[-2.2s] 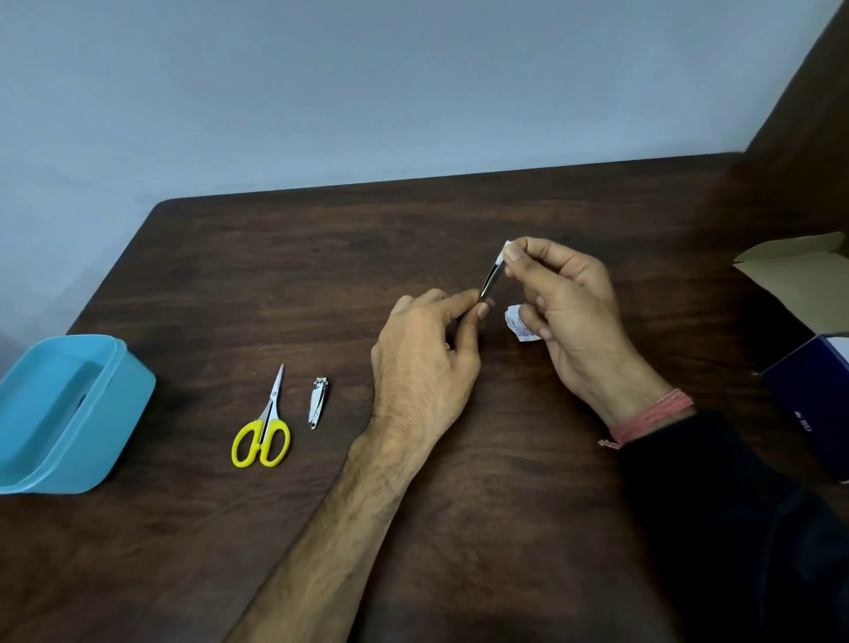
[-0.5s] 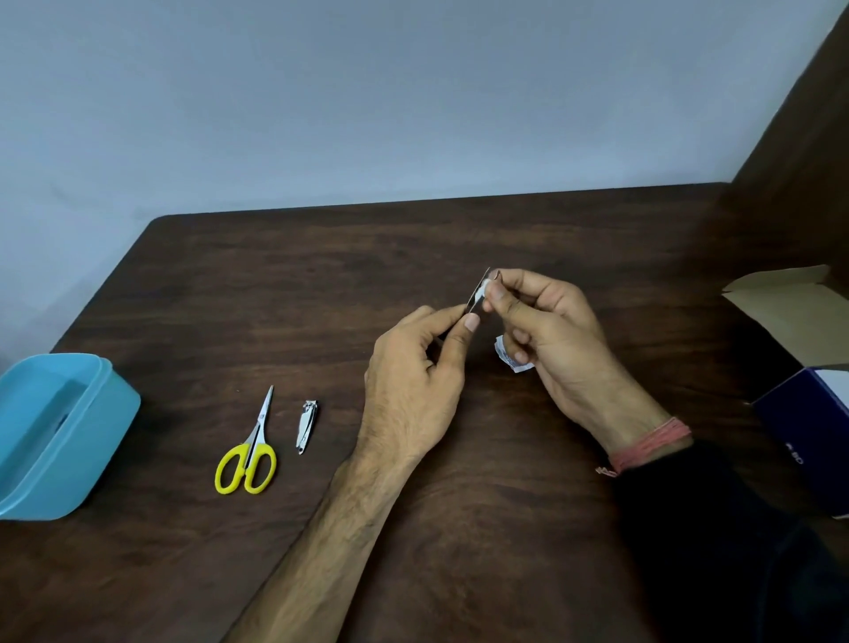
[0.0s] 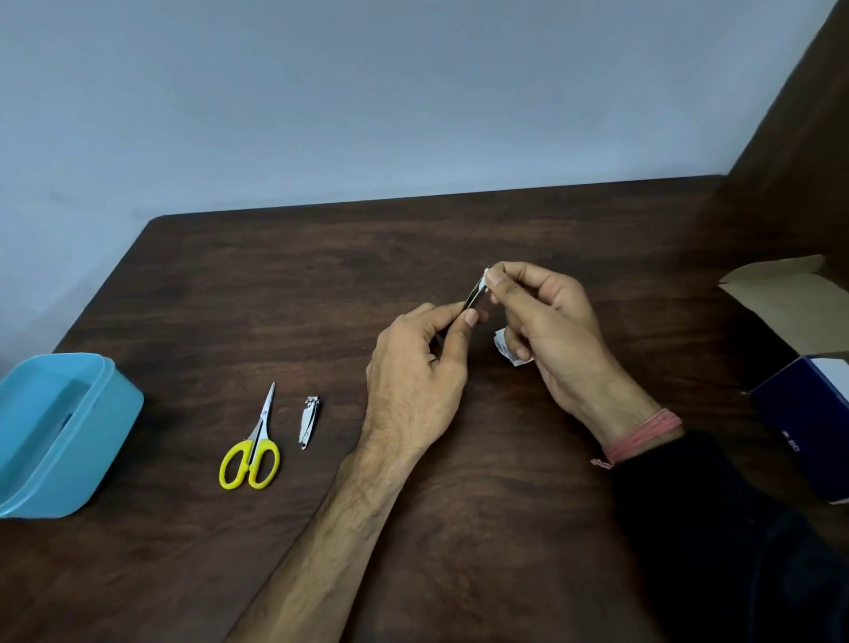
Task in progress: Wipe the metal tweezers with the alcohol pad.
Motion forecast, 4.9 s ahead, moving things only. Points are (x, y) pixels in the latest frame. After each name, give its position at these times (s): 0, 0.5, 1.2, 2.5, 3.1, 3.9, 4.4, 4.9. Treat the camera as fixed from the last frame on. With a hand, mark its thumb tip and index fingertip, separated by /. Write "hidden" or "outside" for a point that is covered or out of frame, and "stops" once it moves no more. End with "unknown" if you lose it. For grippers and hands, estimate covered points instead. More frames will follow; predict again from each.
metal tweezers: (471, 301) (471, 304) (469, 305) (472, 307) (468, 307) (475, 301) (450, 357) outside
small white alcohol pad: (484, 280) (483, 283) (477, 290) (486, 287) (476, 298) (504, 272) (491, 297) (444, 445)
left hand: (465, 311)/(482, 312) (468, 313)/(482, 317) (463, 315)/(478, 318) (469, 314)/(486, 312) (463, 313)/(482, 310) (466, 311)/(480, 320) (444, 385)/(437, 373) outside
right hand: (497, 276)/(489, 291) (491, 285)/(483, 293) (485, 290)/(478, 299) (495, 285)/(490, 294) (486, 297)/(480, 307) (513, 270)/(506, 279) (504, 294)/(504, 299) (459, 453)/(461, 449)

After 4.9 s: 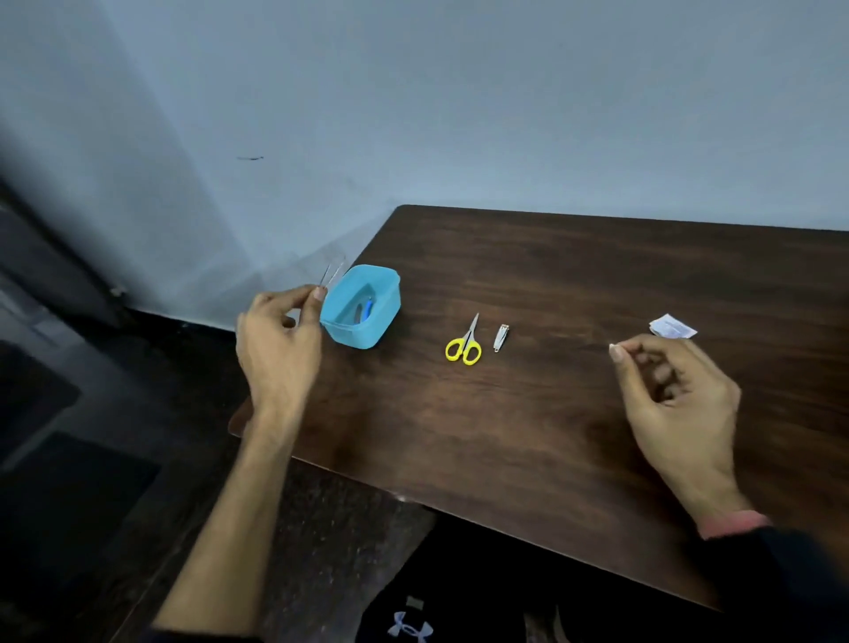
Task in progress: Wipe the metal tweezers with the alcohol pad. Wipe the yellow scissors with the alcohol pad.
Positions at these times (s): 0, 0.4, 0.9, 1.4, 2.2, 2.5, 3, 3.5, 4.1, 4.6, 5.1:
small white alcohol pad: (612, 347) (535, 364) (534, 371) (541, 364) (568, 371) (635, 388) (642, 390) (653, 389) (645, 391) (634, 394) (627, 391)
yellow-handled scissors: (467, 341) (467, 341) (467, 341) (467, 341) (518, 341) (611, 375) (615, 384) (618, 377) (595, 391) (596, 400) (593, 400)
left hand: (312, 289)/(312, 286) (343, 307)/(329, 307) (359, 310)/(330, 303) (445, 316)/(442, 312) (519, 348)/(517, 348) (616, 386)/(613, 382) (616, 394)/(609, 386) (604, 388)/(587, 390) (593, 380)/(603, 400) (621, 396)/(618, 398) (610, 390)/(616, 397)
right hand: (621, 354)/(623, 352) (542, 369)/(542, 369) (541, 373)/(541, 372) (546, 366)/(548, 368) (569, 375)/(571, 364) (631, 393)/(628, 386) (642, 399)/(640, 387) (654, 399)/(651, 385) (648, 400)/(655, 384) (640, 406)/(637, 390) (634, 404)/(629, 393)

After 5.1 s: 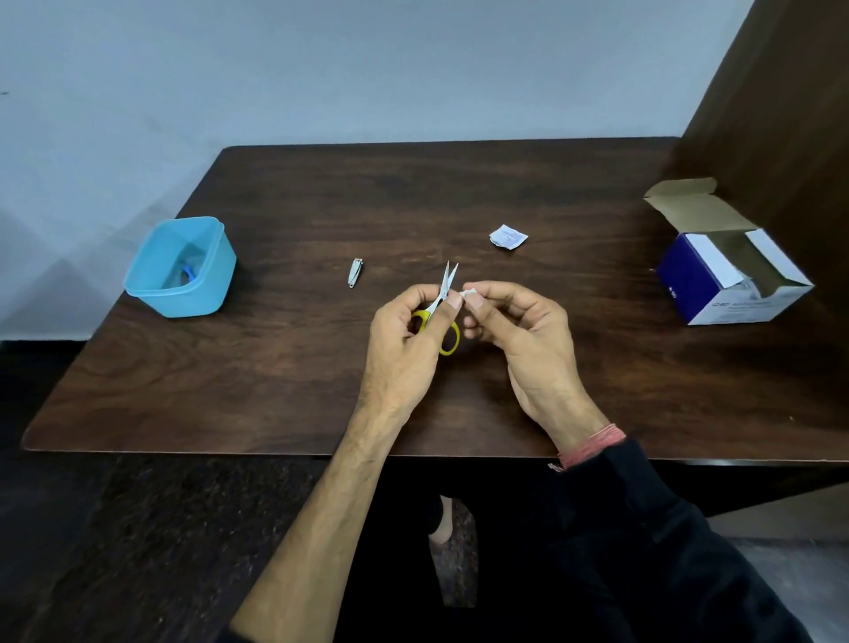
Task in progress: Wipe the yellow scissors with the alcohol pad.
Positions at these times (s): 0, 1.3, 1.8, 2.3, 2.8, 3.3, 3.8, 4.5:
yellow-handled scissors: (439, 308) (456, 307) (456, 307) (456, 310) (452, 314) (453, 314) (454, 314) (461, 312)
left hand: (451, 294)/(458, 300) (450, 300)/(459, 304) (446, 303)/(455, 309) (453, 306)/(460, 313) (450, 310)/(453, 319) (450, 311)/(454, 319) (451, 310)/(455, 319) (457, 310)/(462, 318)
right hand: (474, 303)/(469, 294) (486, 289)/(479, 283) (477, 304)/(471, 287) (473, 296)/(471, 296) (468, 299)/(471, 305) (471, 302)/(471, 306) (471, 300)/(471, 303) (484, 290)/(484, 293)

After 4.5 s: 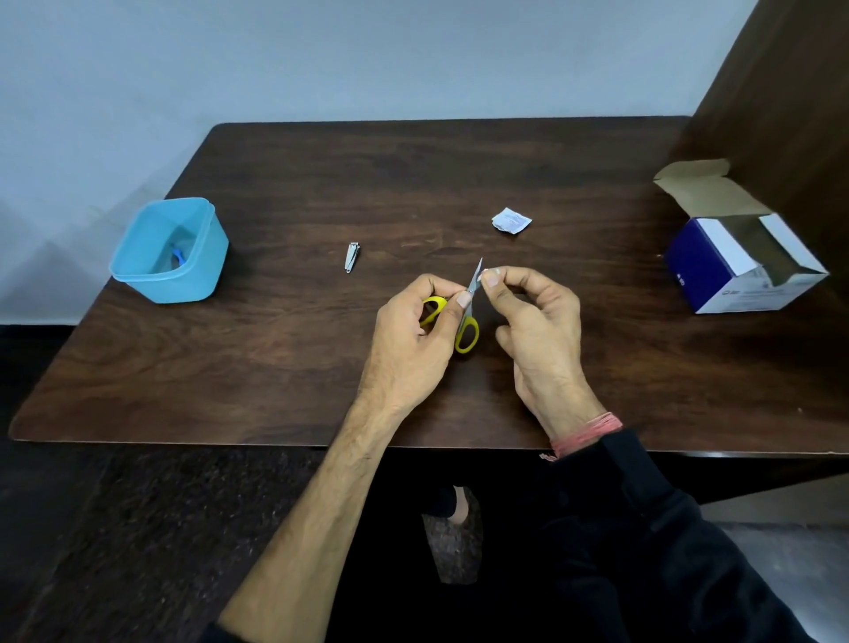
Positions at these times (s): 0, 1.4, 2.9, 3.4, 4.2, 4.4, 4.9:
right hand: (487, 278)/(487, 281) (497, 274)/(481, 274) (487, 275)/(480, 280) (477, 281)/(472, 284) (475, 282)/(469, 286) (478, 283)/(473, 286) (471, 287)/(467, 291)

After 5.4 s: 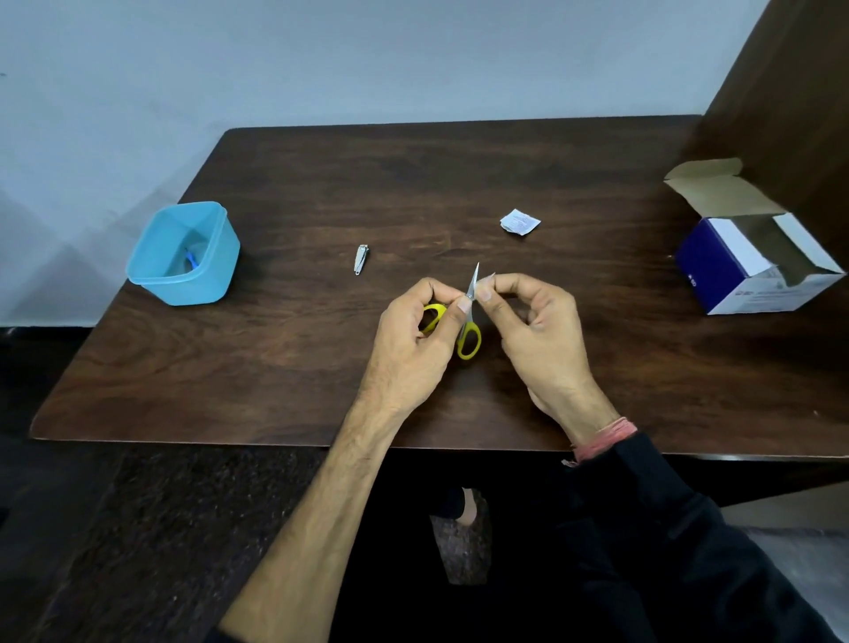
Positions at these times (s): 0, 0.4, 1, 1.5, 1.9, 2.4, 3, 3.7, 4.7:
small white alcohol pad: (482, 284) (491, 276) (482, 282) (492, 280) (496, 281) (506, 273) (501, 269) (503, 269) (483, 285)
right hand: (482, 292)/(476, 295) (498, 283)/(491, 285) (486, 287)/(479, 290) (500, 280)/(494, 285) (506, 278)/(498, 283) (518, 277)/(509, 275) (515, 275)/(504, 269) (518, 273)/(504, 274) (495, 287)/(487, 286)

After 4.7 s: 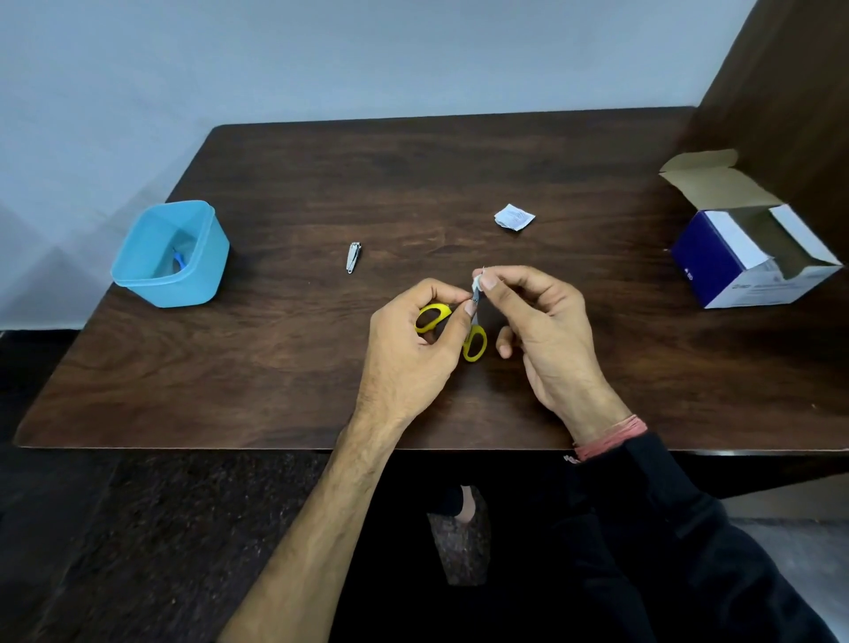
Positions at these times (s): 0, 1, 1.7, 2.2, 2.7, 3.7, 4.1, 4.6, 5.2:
yellow-handled scissors: (468, 310) (476, 316) (477, 321) stops
left hand: (465, 309)/(469, 314) (480, 308)/(483, 313) (481, 308)/(486, 328) (484, 310)/(489, 321) (479, 309)/(487, 321) stops
right hand: (489, 284)/(482, 282) (480, 293)/(478, 294) (486, 294)/(483, 299) (491, 287)/(484, 292) (482, 294)/(483, 303) (494, 287)/(494, 302) (489, 292)/(491, 306) (490, 294)/(493, 304) (486, 293)/(487, 308)

